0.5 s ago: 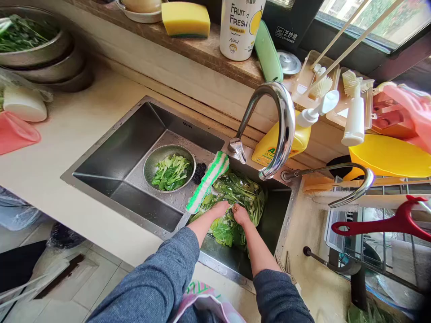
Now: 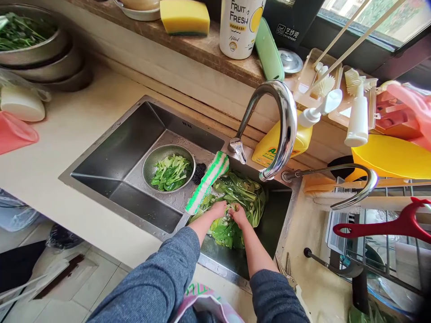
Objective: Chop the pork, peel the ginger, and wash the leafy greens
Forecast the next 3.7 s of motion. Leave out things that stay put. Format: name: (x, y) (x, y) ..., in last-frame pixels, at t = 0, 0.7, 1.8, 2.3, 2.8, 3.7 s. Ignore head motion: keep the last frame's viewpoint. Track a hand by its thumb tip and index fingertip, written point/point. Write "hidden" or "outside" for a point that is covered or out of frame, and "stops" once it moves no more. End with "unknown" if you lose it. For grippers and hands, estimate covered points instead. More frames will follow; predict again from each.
white-handled kitchen shears: (289, 275) (289, 275) (289, 275) (289, 275) (289, 276) (238, 258)
small yellow-green vegetable piece: (230, 209) (228, 208) (235, 209) (232, 215) (227, 216) (226, 233)
left hand: (228, 207)/(227, 209) (227, 206)/(226, 211) (239, 212)/(241, 210) (233, 216)/(231, 217) (227, 222)/(233, 217) (228, 236)/(231, 236)
right hand: (227, 206)/(231, 208) (228, 207)/(229, 208) (245, 207)/(233, 201) (239, 220)/(238, 210) (277, 293)/(302, 289) (231, 281)/(233, 269)

